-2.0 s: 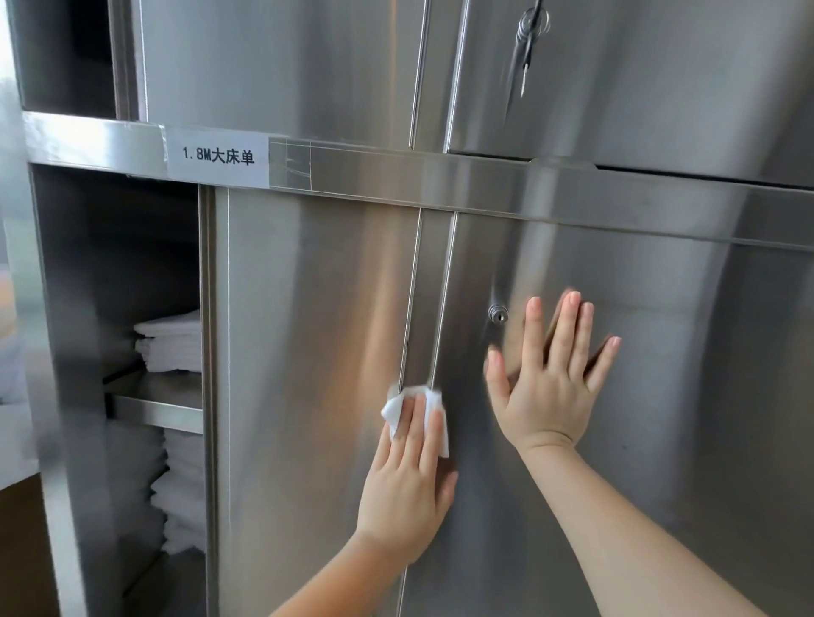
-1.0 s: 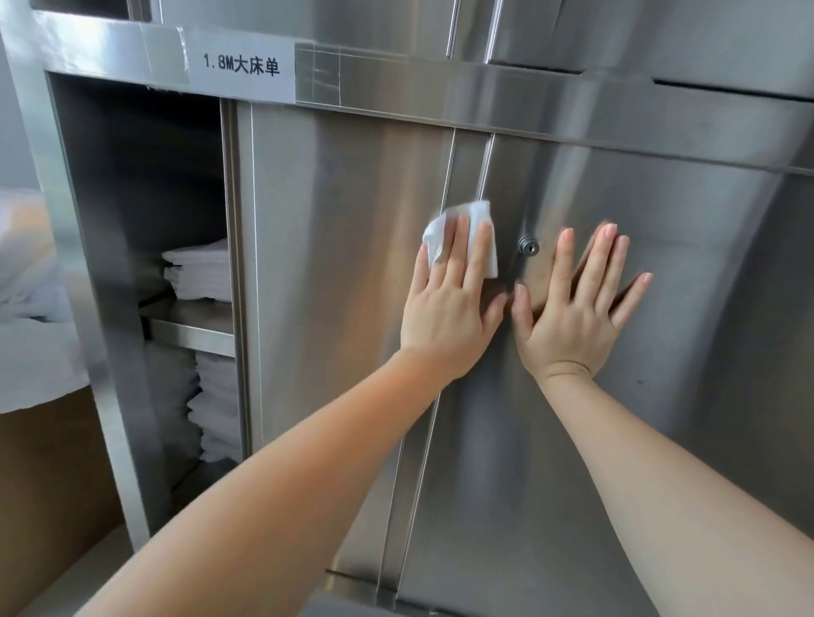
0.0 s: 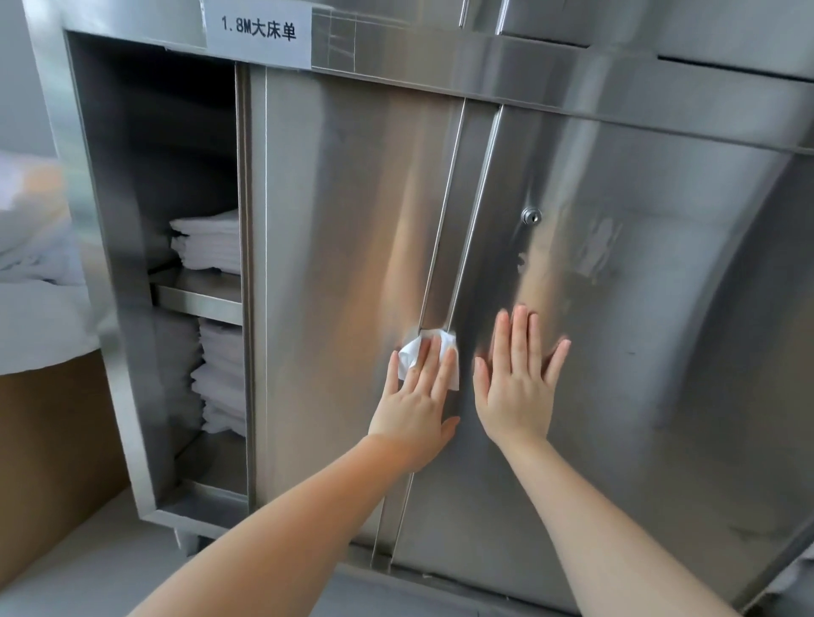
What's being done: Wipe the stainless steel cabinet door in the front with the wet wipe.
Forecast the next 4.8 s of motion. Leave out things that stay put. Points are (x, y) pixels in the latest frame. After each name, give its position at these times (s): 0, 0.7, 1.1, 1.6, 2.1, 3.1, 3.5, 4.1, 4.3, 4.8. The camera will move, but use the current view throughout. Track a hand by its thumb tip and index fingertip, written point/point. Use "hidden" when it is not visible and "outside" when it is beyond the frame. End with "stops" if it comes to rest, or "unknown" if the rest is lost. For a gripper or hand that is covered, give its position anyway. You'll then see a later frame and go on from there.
white wet wipe: (430, 357) (426, 377) (440, 315) (419, 406) (406, 464) (390, 531) (414, 430) (402, 482) stops
left hand: (457, 409)/(446, 345) (448, 409)/(442, 364) (459, 350)/(455, 305) (446, 440)/(432, 392) (427, 502)/(416, 452) (411, 569)/(400, 520) (441, 461)/(423, 420) (428, 515)/(413, 472) (424, 517)/(411, 474) (426, 505)/(413, 468)
right hand: (485, 354)/(510, 311) (482, 351)/(509, 312) (483, 349)/(512, 311) (486, 349)/(513, 311) (486, 348)/(513, 310) (454, 447)/(473, 420) (454, 448)/(474, 421) (457, 445)/(478, 416) stops

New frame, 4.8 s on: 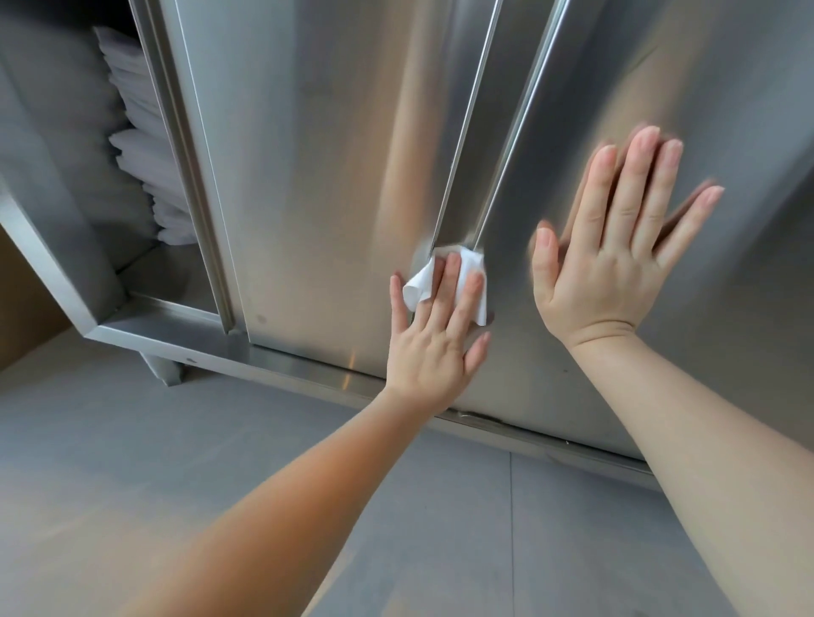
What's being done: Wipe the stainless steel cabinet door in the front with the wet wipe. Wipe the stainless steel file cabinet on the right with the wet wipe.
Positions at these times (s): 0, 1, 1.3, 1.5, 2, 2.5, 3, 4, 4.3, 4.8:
white wet wipe: (448, 282) (428, 336) (440, 300) (426, 335) (434, 301) outside (512, 77) hidden hidden hidden
left hand: (481, 320)/(466, 264) (462, 381)/(449, 321) (470, 352)/(462, 287) (447, 382)/(450, 323) (450, 356)/(462, 285) unknown
right hand: (558, 215)/(621, 145) (557, 217)/(621, 146) (554, 218)/(621, 147) (552, 217)/(621, 144) (551, 216)/(613, 142) outside outside unknown

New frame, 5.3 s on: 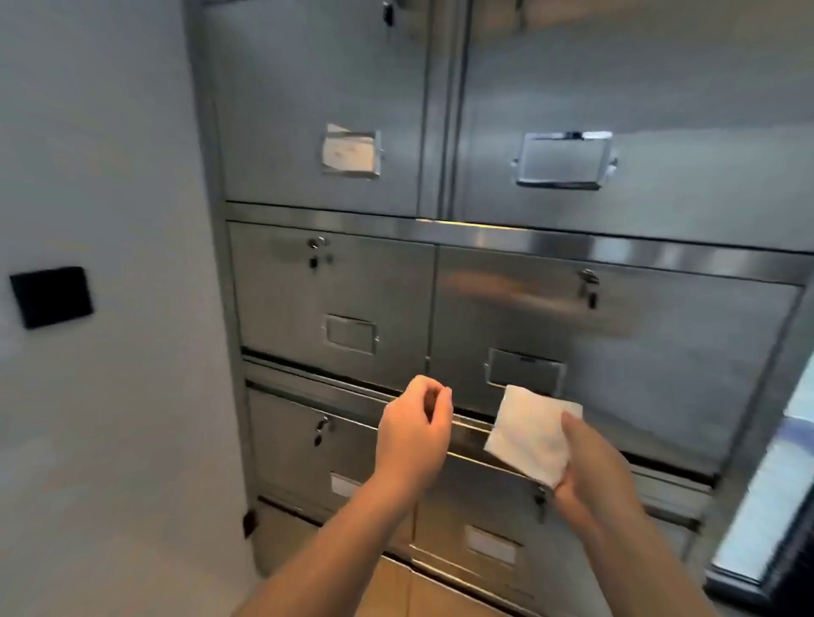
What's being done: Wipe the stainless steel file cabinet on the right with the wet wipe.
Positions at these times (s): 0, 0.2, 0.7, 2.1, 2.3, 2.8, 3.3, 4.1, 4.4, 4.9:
white wet wipe: (533, 434) (457, 328) (487, 131) (447, 12) (443, 31) (454, 7) (450, 14) (451, 21) (456, 8) (454, 15)
left hand: (446, 389)/(448, 401) (376, 307)/(377, 316) (391, 174)/(386, 149) (419, 100)/(411, 62) stops
right hand: (556, 414)/(554, 414) (464, 315)/(476, 315) (498, 120)/(494, 113) (433, 25)/outside (441, 40)/(440, 3) (444, 33)/outside (442, 8)/(446, 5) (441, 19)/outside (446, 5)/outside (445, 19)/(465, 8)

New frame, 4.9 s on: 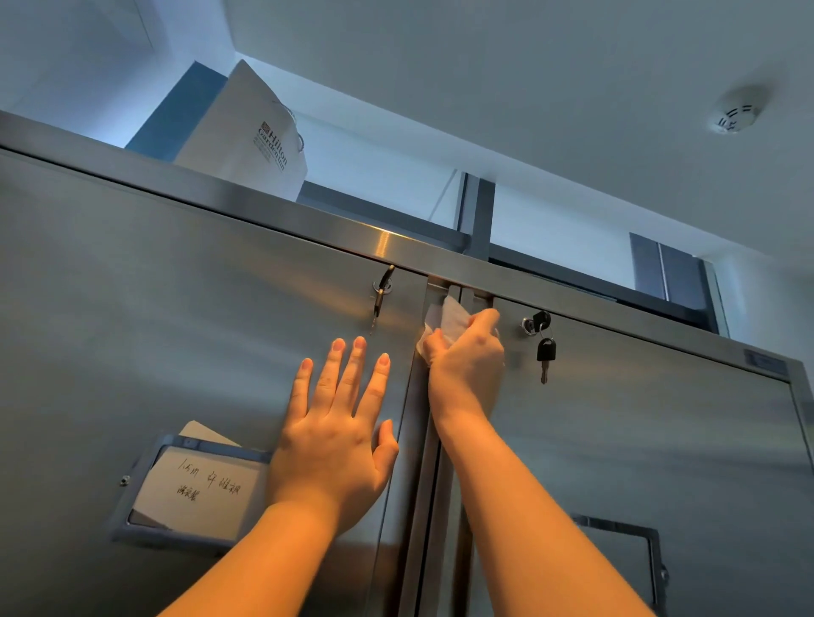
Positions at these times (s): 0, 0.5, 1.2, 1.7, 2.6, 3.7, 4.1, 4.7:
white wet wipe: (450, 328) (444, 354) (437, 377) (438, 375) (433, 411) (417, 514) (411, 562) (455, 304)
right hand: (437, 327)/(466, 326) (434, 355)/(458, 348) (428, 378)/(453, 372) (428, 373)/(451, 363) (424, 420)/(443, 410) (400, 534)/(419, 537) (393, 586)/(410, 597) (447, 313)/(464, 300)

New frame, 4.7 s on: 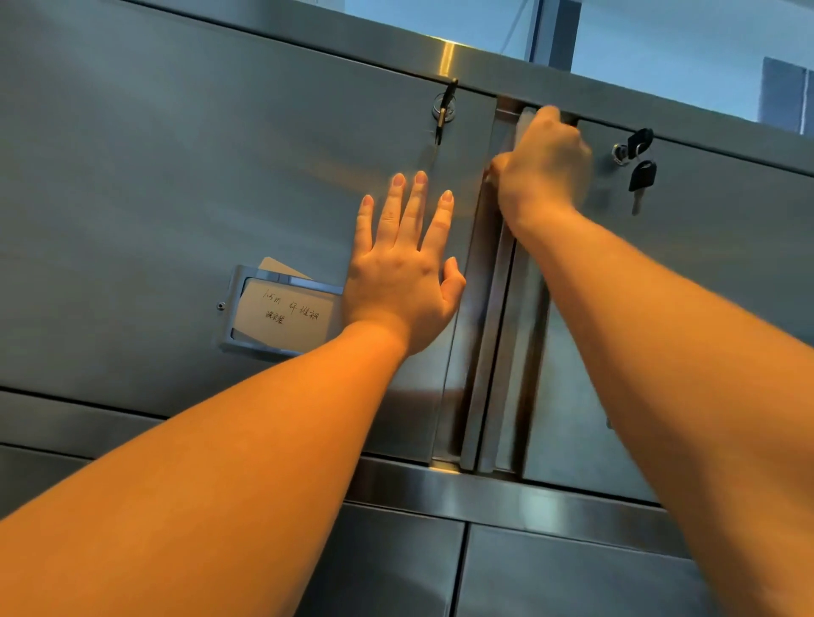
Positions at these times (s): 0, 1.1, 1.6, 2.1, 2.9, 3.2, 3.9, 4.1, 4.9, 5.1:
white wet wipe: (529, 134) (505, 226) (496, 262) (492, 296) (505, 192) (495, 245) (562, 215) (521, 256) (570, 251) (569, 292)
right hand: (519, 145)/(540, 128) (505, 209)/(524, 210) (481, 279)/(503, 268) (480, 296)/(499, 302) (502, 182)/(529, 177) (484, 266)/(513, 231) (602, 174)/(583, 163) (472, 271)/(479, 248) (561, 262)/(544, 228) (543, 331)/(562, 255)

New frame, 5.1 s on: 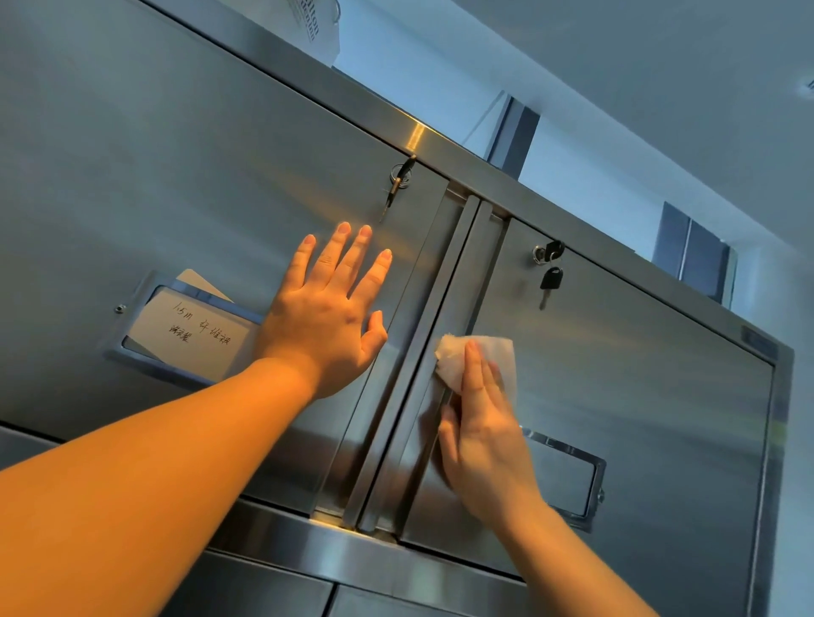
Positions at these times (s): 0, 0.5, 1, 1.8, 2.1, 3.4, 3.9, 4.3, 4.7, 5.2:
white wet wipe: (476, 365) (484, 337) (495, 306) (447, 441) (513, 257) (467, 385) (483, 340) (423, 508) (428, 518) (441, 541)
right hand: (448, 396)/(475, 331) (448, 368)/(452, 317) (456, 340)/(471, 280) (398, 479)/(417, 415) (469, 266)/(479, 243) (404, 420)/(430, 363) (420, 369)/(442, 318) (358, 577)/(384, 502) (358, 572)/(397, 499) (389, 588)/(436, 526)

